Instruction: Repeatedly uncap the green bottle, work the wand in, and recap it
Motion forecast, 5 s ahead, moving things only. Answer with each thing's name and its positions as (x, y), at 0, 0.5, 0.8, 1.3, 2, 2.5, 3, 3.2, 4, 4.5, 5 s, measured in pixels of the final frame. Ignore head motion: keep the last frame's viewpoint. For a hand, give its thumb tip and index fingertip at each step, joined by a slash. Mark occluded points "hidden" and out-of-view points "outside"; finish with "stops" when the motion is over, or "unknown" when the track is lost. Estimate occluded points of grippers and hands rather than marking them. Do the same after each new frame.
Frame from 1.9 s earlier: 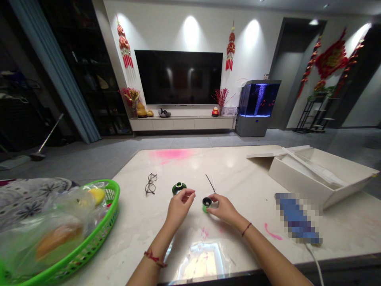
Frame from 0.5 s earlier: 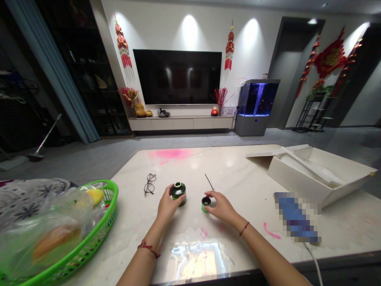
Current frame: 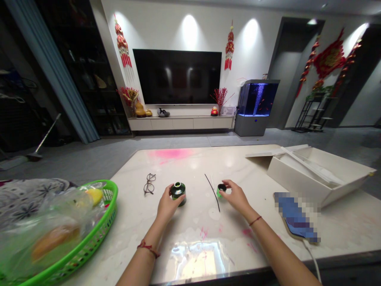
dark green glass bottle: (178, 193) (178, 193) (178, 193) (178, 193) (185, 197) (191, 196) (198, 199) stops
green bottle cap: (221, 191) (231, 191) stops
left hand: (184, 195)/(175, 185) (184, 195)/(175, 184) (184, 195)/(175, 184) (183, 195)/(175, 184) (190, 198)/(181, 187) (195, 200)/(188, 187) (202, 203)/(195, 189) (202, 203)/(195, 189) (199, 206)/(194, 189) stops
right hand: (221, 191)/(222, 182) (230, 191)/(230, 182) (231, 192)/(231, 183) (214, 198)/(212, 191) (192, 211)/(194, 195) (193, 209)/(193, 195) (199, 210)/(197, 195) (199, 211)/(197, 195) (217, 197)/(216, 195) (218, 198)/(217, 200) (221, 199)/(218, 201)

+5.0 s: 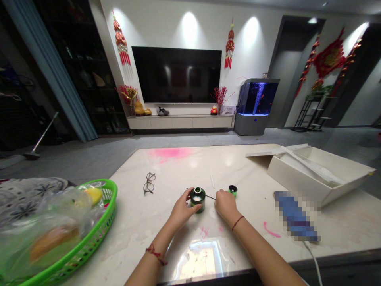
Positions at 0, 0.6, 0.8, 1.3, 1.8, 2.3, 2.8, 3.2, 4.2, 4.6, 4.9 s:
thin black reed stick: (210, 197) (205, 190) (204, 186) (196, 184) (190, 192) (191, 191) (199, 187) (223, 170) (206, 176) (203, 177) (206, 180)
left hand: (200, 206)/(195, 188) (200, 206)/(195, 188) (201, 206)/(195, 188) (194, 190)/(194, 185) (189, 187)/(188, 187) (190, 188)/(189, 186) (194, 190)/(192, 185) (191, 191)/(190, 188) (194, 195)/(192, 192) stops
right hand: (221, 199)/(218, 200) (210, 199)/(211, 202) (208, 194)/(206, 198) (205, 196)/(205, 197) (201, 204)/(198, 205) (194, 198)/(193, 199) (198, 191)/(198, 193) (217, 172)/(218, 174) (200, 186)/(200, 187) stops

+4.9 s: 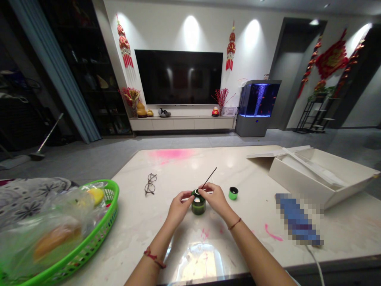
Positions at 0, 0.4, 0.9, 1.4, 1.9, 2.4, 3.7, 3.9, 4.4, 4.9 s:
thin white stick: hidden hidden hidden hidden hidden (211, 196) (216, 192) (216, 192) stops
right hand: (200, 189)/(199, 190) (203, 189)/(202, 184) (216, 193)/(214, 186) (216, 193)/(215, 195) (212, 194)/(213, 195) (219, 193)/(214, 191) (217, 191)/(215, 189) (217, 192)/(215, 190) (217, 194)/(216, 194) (220, 195)/(220, 197)

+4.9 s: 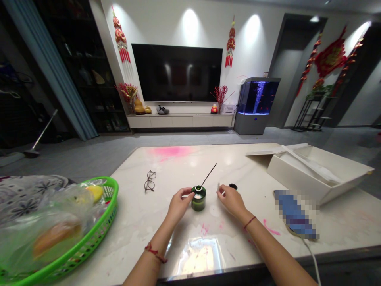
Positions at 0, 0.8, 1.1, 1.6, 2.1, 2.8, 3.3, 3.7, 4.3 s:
thin white stick: (218, 189) (231, 163) (216, 169) (205, 178) (203, 180) (196, 186) (196, 186) (194, 186) (192, 186)
left hand: (194, 193)/(193, 190) (194, 193)/(193, 191) (194, 193)/(193, 190) (194, 193)/(193, 190) (194, 193)/(193, 191) (198, 188)/(195, 182) (197, 188)/(196, 185) (192, 185)/(190, 183) (187, 183)/(183, 182)
right hand: (219, 191)/(219, 193) (227, 165)/(227, 166) (213, 171)/(213, 172) (203, 180)/(201, 182) (202, 185)/(200, 187) (198, 189)/(197, 190) (198, 190)/(196, 190) (201, 189)/(198, 187) (204, 187)/(200, 184)

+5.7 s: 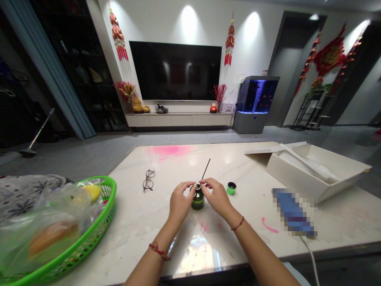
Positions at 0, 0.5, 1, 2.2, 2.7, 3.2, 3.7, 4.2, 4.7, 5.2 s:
dark green glass bottle: (198, 198) (198, 198) (198, 198) (198, 197) (198, 197) (197, 197) (197, 194) (195, 190) (194, 185) (194, 185)
thin black reed stick: (204, 173) (204, 173) (204, 173) (200, 172) (199, 172) (199, 172) (198, 170) (197, 167) (195, 163) (195, 163)
left hand: (196, 187)/(196, 185) (194, 186)/(196, 182) (196, 186)/(198, 184) (192, 191)/(192, 187) (196, 197)/(194, 189) (195, 196)/(194, 192) (195, 193)/(194, 192) (193, 188)/(192, 189) (192, 183)/(191, 184) (191, 182)/(191, 183)
right hand: (203, 186)/(198, 184) (209, 185)/(203, 183) (210, 185)/(204, 184) (199, 203)/(200, 187) (197, 207)/(199, 191) (198, 207)/(199, 192) (197, 206)/(198, 191) (195, 201)/(198, 186) (194, 196)/(198, 182) (194, 195)/(197, 182)

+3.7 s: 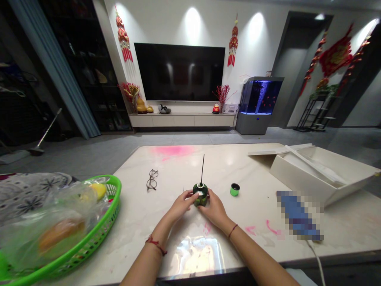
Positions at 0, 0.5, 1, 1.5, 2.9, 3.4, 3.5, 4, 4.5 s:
dark green glass bottle: (201, 195) (199, 190) (198, 186) (198, 185) (197, 185) (198, 185) (197, 185) (198, 184) (197, 182)
thin black reed stick: (202, 170) (201, 167) (199, 164) (199, 163) stops
left hand: (198, 194)/(197, 192) (196, 188)/(194, 189) (195, 183)/(194, 184) (195, 182)/(194, 184) (193, 191)/(193, 185) (193, 191)/(193, 186) (191, 187)/(193, 186) (178, 182)/(191, 185) (175, 181)/(188, 183)
right hand: (200, 206)/(201, 191) (198, 202)/(201, 186) (197, 197)/(201, 183) (197, 195)/(200, 182) (196, 194)/(202, 181) (196, 193)/(201, 183) (196, 193)/(201, 183) (195, 193)/(201, 182) (195, 190)/(201, 179)

